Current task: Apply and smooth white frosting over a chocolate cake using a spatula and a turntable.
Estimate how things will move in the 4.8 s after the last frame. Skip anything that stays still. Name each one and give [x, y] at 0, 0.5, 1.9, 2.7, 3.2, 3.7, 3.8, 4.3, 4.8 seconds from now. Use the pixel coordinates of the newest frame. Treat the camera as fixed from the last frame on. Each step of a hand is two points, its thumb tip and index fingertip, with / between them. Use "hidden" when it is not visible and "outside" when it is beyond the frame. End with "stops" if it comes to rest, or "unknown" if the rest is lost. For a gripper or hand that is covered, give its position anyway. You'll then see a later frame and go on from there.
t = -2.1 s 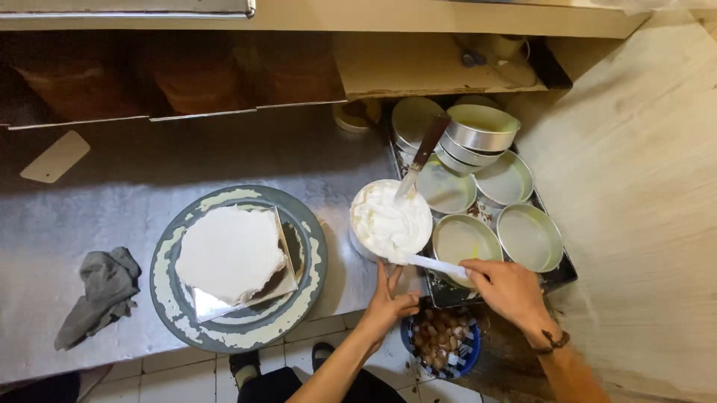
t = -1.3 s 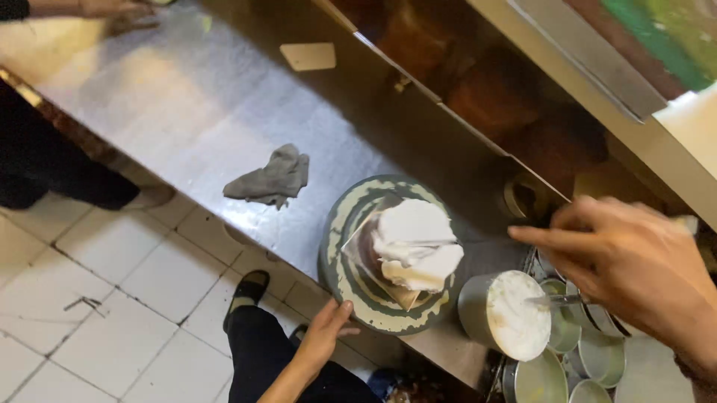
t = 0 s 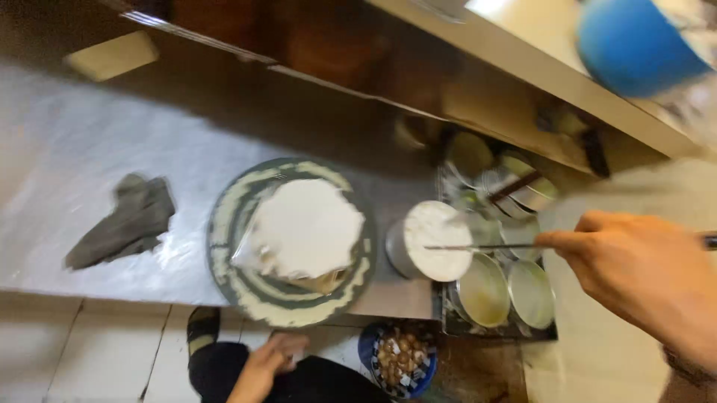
black-handled icing spatula: [532, 245] [516, 287] [512, 293] [495, 309] [479, 249] [291, 261] [283, 266] [269, 247] [277, 247]
worn green cake turntable: [291, 243] [291, 243] [291, 243] [291, 243] [291, 243] [312, 247] stops
left hand: [286, 357]/[300, 336] [431, 321]/[418, 269] [336, 356]/[339, 332] [430, 306]/[410, 260] [299, 335]/[302, 323] [277, 326]/[279, 300] [277, 324]/[281, 299] [287, 323]/[293, 305] [284, 320]/[289, 301]
right hand: [566, 248]/[544, 238] [507, 285]/[510, 279] [533, 313]/[513, 290] [510, 318]/[499, 307] [505, 265]/[488, 251] [326, 243]/[301, 233] [308, 240]/[289, 230] [298, 239]/[292, 221] [302, 242]/[297, 222]

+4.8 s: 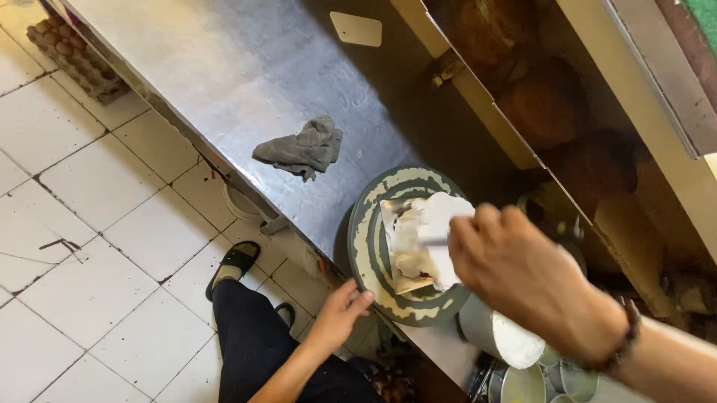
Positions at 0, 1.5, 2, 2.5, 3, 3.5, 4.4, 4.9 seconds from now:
black-handled icing spatula: [450, 240] [442, 242] [441, 255] [630, 392] outside outside [536, 397] [564, 300]
worn green cake turntable: [414, 246] [409, 251] [400, 251] [393, 234] [393, 234] [393, 234] [393, 234] [400, 239]
left hand: [370, 297]/[376, 283] [361, 292]/[366, 278] [341, 278]/[350, 264] [391, 378]/[406, 358] [452, 365]/[468, 318] [346, 351]/[354, 331] [461, 377]/[457, 334] [365, 300]/[374, 294]
right hand: [480, 250]/[485, 231] [474, 246]/[466, 224] [488, 258]/[492, 257] outside/[633, 391] outside outside outside [616, 330]/[583, 301]

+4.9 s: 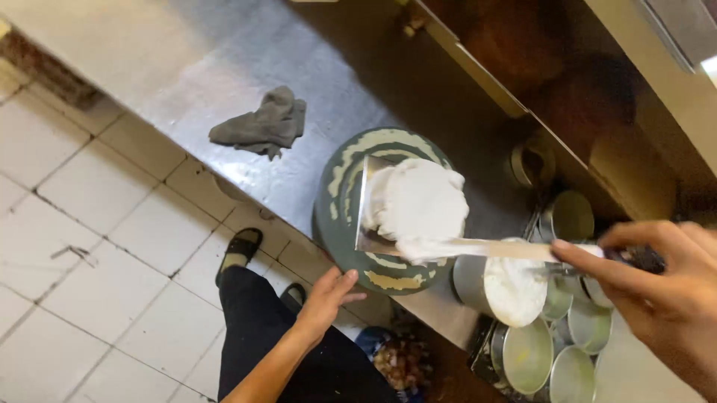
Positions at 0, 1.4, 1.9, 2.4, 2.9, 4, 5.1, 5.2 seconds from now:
black-handled icing spatula: [543, 253] [426, 203] [435, 185] [420, 182] [421, 218] [419, 240] [633, 318] [622, 343]
worn green cake turntable: [388, 213] [392, 219] [396, 220] [392, 223] [392, 224] [391, 221] [374, 216] [371, 210]
white-frosted cake on foil board: [412, 204] [409, 213] [414, 215] [411, 220] [413, 219] [410, 213] [399, 211] [397, 210]
left hand: [353, 275]/[364, 269] [342, 267]/[351, 251] [355, 280]/[366, 268] [357, 283]/[367, 271] [347, 274]/[355, 260] [345, 272]/[359, 262] [313, 266]/[327, 261] [311, 264]/[322, 256]
right hand: [599, 278]/[561, 251] [444, 219]/[425, 195] [452, 206]/[427, 180] [443, 193]/[446, 176] [441, 224]/[419, 196] [454, 241]/[451, 224] [672, 343]/[637, 318] [646, 365]/[618, 337]

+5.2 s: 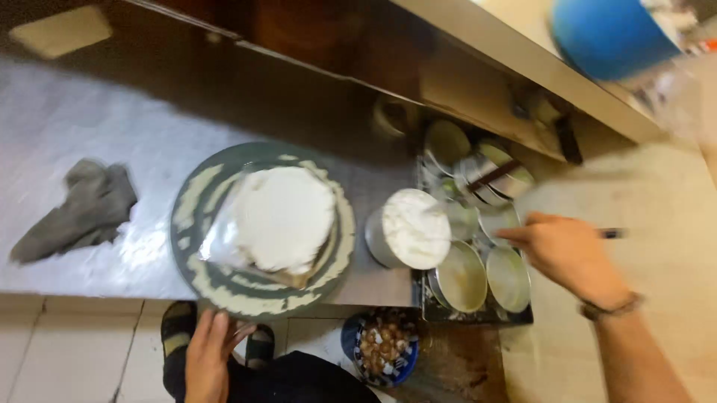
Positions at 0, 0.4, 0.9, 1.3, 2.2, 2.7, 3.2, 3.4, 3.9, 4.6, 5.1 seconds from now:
black-handled icing spatula: [504, 235] [472, 264] [487, 243] [324, 235] [244, 210] [281, 258] [272, 228] [275, 254] [273, 230] [254, 236] [270, 246]
worn green cake turntable: [262, 231] [269, 225] [276, 230] [258, 239] [272, 246] [257, 259] [271, 257] [277, 253] [276, 253] [257, 255] [268, 248]
white-frosted cake on foil board: [280, 221] [280, 214] [290, 220] [279, 221] [287, 233] [274, 238] [291, 240] [296, 236] [294, 237] [273, 238] [285, 232]
left hand: [219, 320]/[231, 303] [219, 313]/[233, 298] [234, 312]/[241, 296] [271, 321]/[281, 304] [280, 322]/[292, 309] [240, 321]/[236, 292] [285, 339]/[288, 322] [298, 339]/[301, 327] [296, 337]/[296, 319] [248, 323]/[238, 292] [270, 323]/[282, 312]
right hand: [525, 244]/[500, 232] [483, 266]/[469, 258] [513, 264]/[495, 247] [364, 222]/[321, 219] [262, 211]/[248, 188] [318, 242]/[265, 243] [307, 231]/[256, 219] [300, 253]/[275, 234] [298, 232]/[254, 213] [283, 231]/[253, 211] [303, 230]/[277, 213]

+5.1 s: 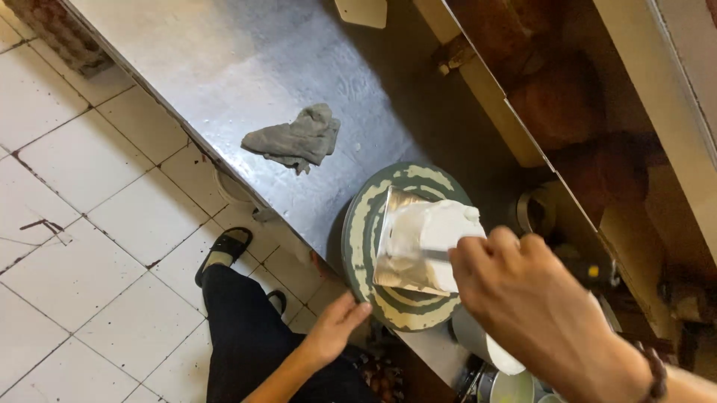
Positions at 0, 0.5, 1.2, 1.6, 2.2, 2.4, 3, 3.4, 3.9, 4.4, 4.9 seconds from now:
black-handled icing spatula: [454, 256] [456, 256] [467, 261] [468, 264] [469, 267] [474, 267] [493, 290] [537, 391] outside outside [470, 376]
worn green cake turntable: [410, 246] [411, 244] [414, 242] [415, 239] [418, 232] [418, 230] [421, 220] [442, 254] stops
white-frosted cake on foil board: [434, 244] [436, 239] [442, 238] [443, 234] [448, 227] [449, 229] [451, 219] [468, 255] stops
left hand: [367, 304]/[373, 301] [366, 294]/[368, 269] [351, 265]/[347, 240] [356, 271]/[360, 251] [342, 246]/[344, 225] [377, 294]/[381, 279] [354, 263]/[348, 238] [341, 247]/[341, 228] [276, 265]/[286, 254] [350, 282]/[347, 267] [371, 302]/[368, 292]
right hand: [495, 266]/[481, 237] [492, 265]/[489, 248] [488, 275]/[495, 257] [495, 277]/[501, 262] [497, 281]/[507, 268] [501, 276]/[509, 263] [529, 306]/[541, 298] outside/[541, 398] outside outside outside

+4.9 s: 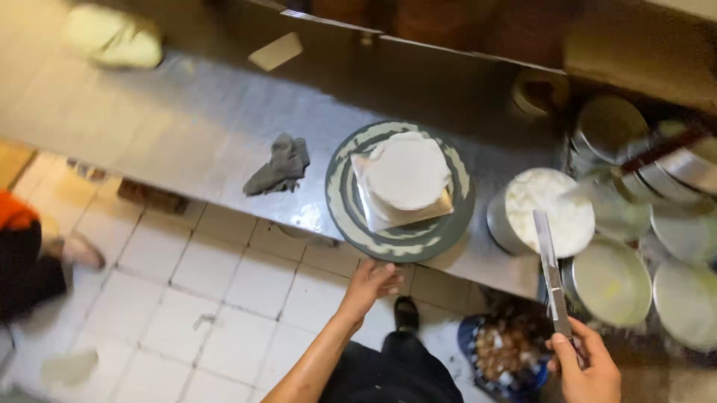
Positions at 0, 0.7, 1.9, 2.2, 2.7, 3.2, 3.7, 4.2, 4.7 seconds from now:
black-handled icing spatula: [555, 291] [553, 215] [469, 198] [487, 225] [466, 246] [462, 244] [460, 244] [454, 243] [453, 244]
worn green cake turntable: [399, 191] [389, 195] [390, 204] [403, 199] [404, 204] stops
white-frosted cake on foil board: [404, 176] [394, 181] [393, 190] [409, 185] [410, 190] stops
left hand: [388, 262]/[391, 259] [340, 245]/[343, 236] [326, 193]/[310, 185] [361, 255]/[359, 251] [385, 276]/[389, 278] [395, 276]/[389, 278] [379, 268]/[383, 274] [403, 289]/[407, 297] [367, 262]/[372, 268]
right hand: [561, 340]/[569, 324] [551, 257]/[559, 240] [477, 241]/[484, 222] [518, 276]/[512, 242] [497, 296]/[484, 260] [490, 296]/[478, 261] [485, 296]/[475, 261] [478, 296]/[469, 262] [477, 295]/[467, 262]

